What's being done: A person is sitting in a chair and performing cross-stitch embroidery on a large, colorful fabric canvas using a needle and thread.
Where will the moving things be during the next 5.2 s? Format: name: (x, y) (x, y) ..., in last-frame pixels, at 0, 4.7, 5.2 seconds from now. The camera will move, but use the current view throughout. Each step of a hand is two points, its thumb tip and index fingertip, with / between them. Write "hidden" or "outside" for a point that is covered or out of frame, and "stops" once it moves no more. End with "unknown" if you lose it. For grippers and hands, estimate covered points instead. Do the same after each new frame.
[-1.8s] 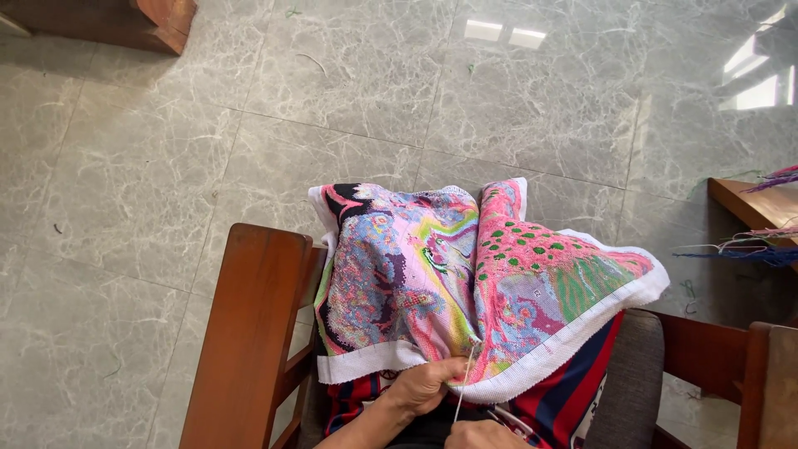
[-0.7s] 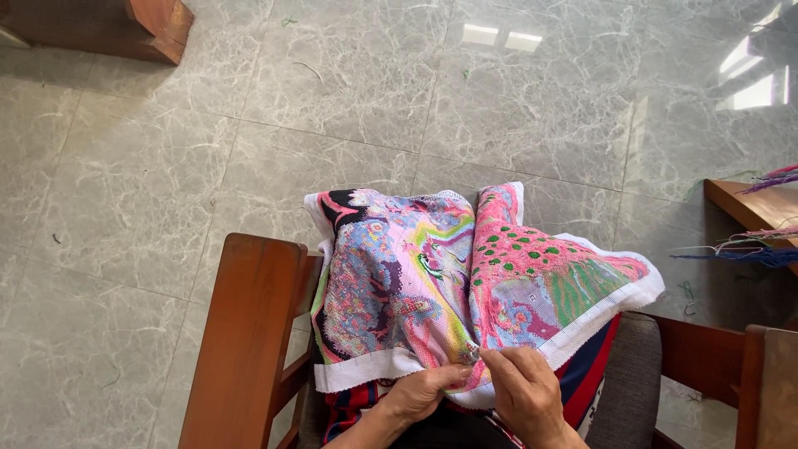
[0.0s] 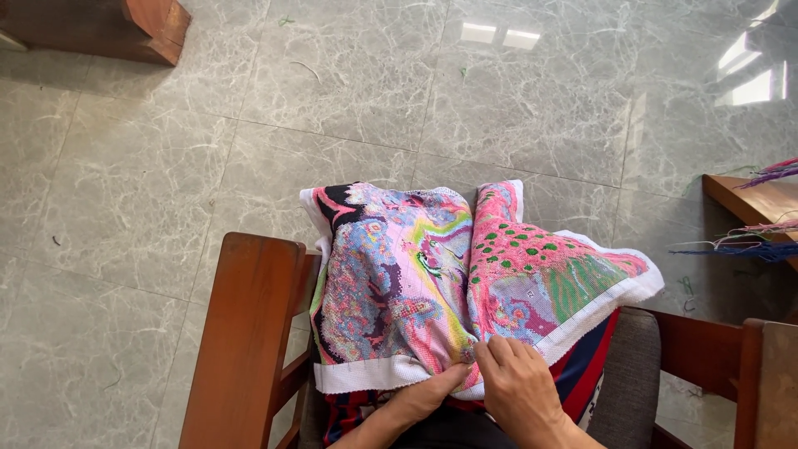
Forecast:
colorful cross-stitch canvas: (459, 287) (566, 222) (577, 218)
left hand: (472, 365)/(476, 362) (579, 322)/(578, 288) (601, 282)/(607, 241)

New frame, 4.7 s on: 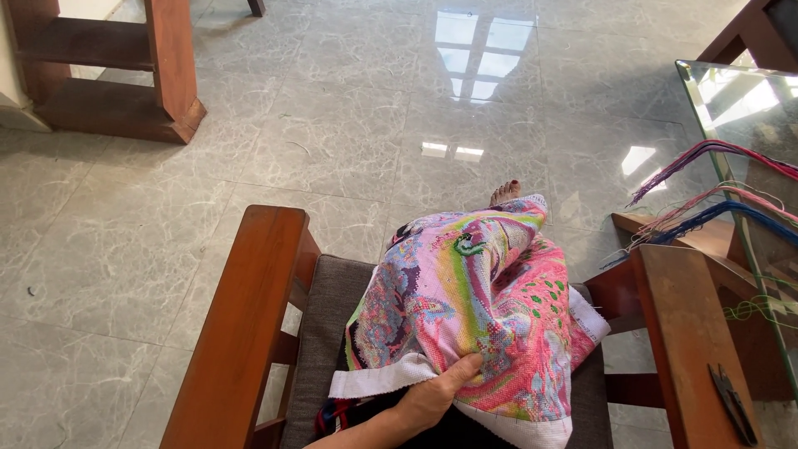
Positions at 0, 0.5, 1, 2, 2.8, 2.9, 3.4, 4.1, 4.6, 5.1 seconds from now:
needle with white thread: hidden hidden (486, 333) (567, 312) (545, 320) (538, 317) (507, 318) (520, 319) (511, 327) (487, 368)
left hand: (479, 355)/(480, 338) (487, 337)/(493, 314) (484, 342)/(502, 330) (486, 341)/(495, 334) (486, 342)/(499, 344) (479, 355)/(489, 341) (495, 322)/(503, 314) (509, 323)/(505, 325) (498, 339)/(497, 345) (475, 368)/(468, 371)

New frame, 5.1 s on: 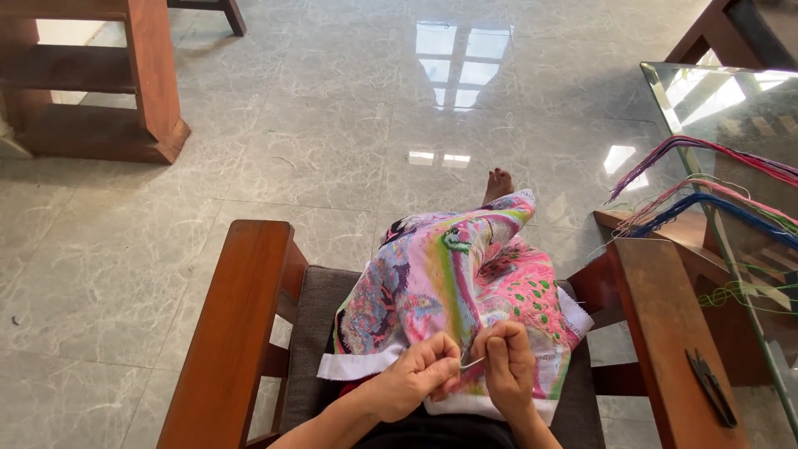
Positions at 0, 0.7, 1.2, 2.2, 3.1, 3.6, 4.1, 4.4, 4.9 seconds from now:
needle with white thread: (471, 363) (467, 348) (458, 350) (456, 370) (472, 337) (473, 343) (477, 351) (507, 343) (510, 338)
left hand: (460, 364)/(453, 367) (482, 369)/(477, 355) (472, 356)/(470, 358) (452, 359)/(441, 368) (457, 316)/(453, 325) (461, 319)/(454, 327) (489, 371)/(473, 380) (504, 355)/(504, 348) (508, 357)/(517, 352)
right hand: (493, 338)/(490, 342) (477, 341)/(475, 344) (466, 351)/(465, 356) (457, 360)/(449, 348) (484, 351)/(484, 353) (483, 363)/(479, 369) (484, 367)/(479, 356) (515, 333)/(516, 343) (526, 332)/(523, 338)

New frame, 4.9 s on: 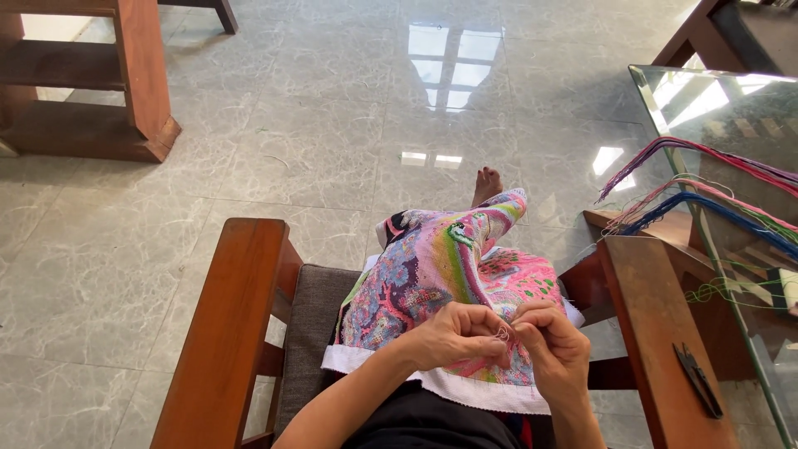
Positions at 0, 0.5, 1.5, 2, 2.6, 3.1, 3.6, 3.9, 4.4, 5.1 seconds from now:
needle with white thread: (505, 331) (524, 335) (493, 328) (417, 335) (380, 386) (354, 391) (355, 394) (357, 381) (402, 361) (462, 370)
left hand: (503, 349)/(511, 344) (491, 370)/(514, 328) (494, 349)/(491, 345) (400, 341)/(395, 347) (368, 394)/(356, 403) (342, 396)/(329, 421) (349, 405)/(347, 397) (358, 393)/(363, 388) (394, 397)/(400, 385) (442, 324)/(444, 318)
right hand: (520, 325)/(517, 330) (539, 339)/(534, 344) (498, 339)/(500, 341) (459, 324)/(434, 307) (406, 380)/(392, 382) (355, 396)/(351, 391) (355, 393)/(373, 425) (365, 381)/(365, 396) (406, 363)/(390, 360) (471, 399)/(459, 395)

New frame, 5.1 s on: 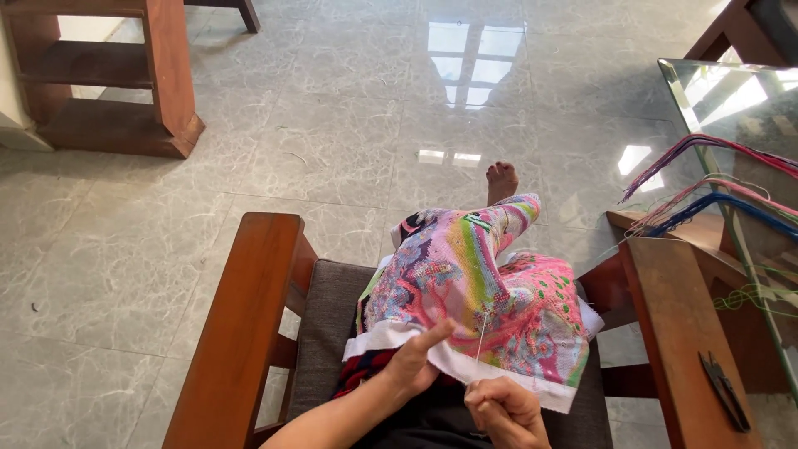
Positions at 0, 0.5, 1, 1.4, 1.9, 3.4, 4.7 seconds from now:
needle with white thread: (475, 374) (568, 317) (490, 368) (486, 364) (486, 364) (497, 359) (498, 362)
left hand: (456, 326)/(458, 320) (483, 392)/(498, 382) (479, 366)/(493, 361) (477, 369)/(492, 361) (477, 370)/(491, 361) (500, 379)/(514, 369) (487, 382)/(503, 367)
right hand: (484, 405)/(471, 400) (592, 317)/(587, 315) (507, 384)/(501, 372) (493, 378)/(492, 364) (496, 376)/(491, 367) (511, 370)/(506, 354) (510, 375)/(507, 362)

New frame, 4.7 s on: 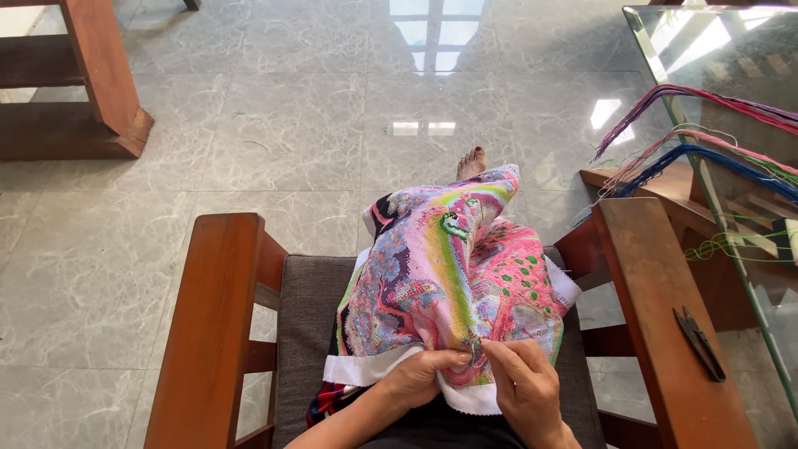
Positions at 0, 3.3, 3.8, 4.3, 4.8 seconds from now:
left hand: (468, 360)/(484, 343) (440, 362)/(450, 352) (416, 331)/(422, 320) (430, 311)/(459, 300) (491, 325)/(494, 333)

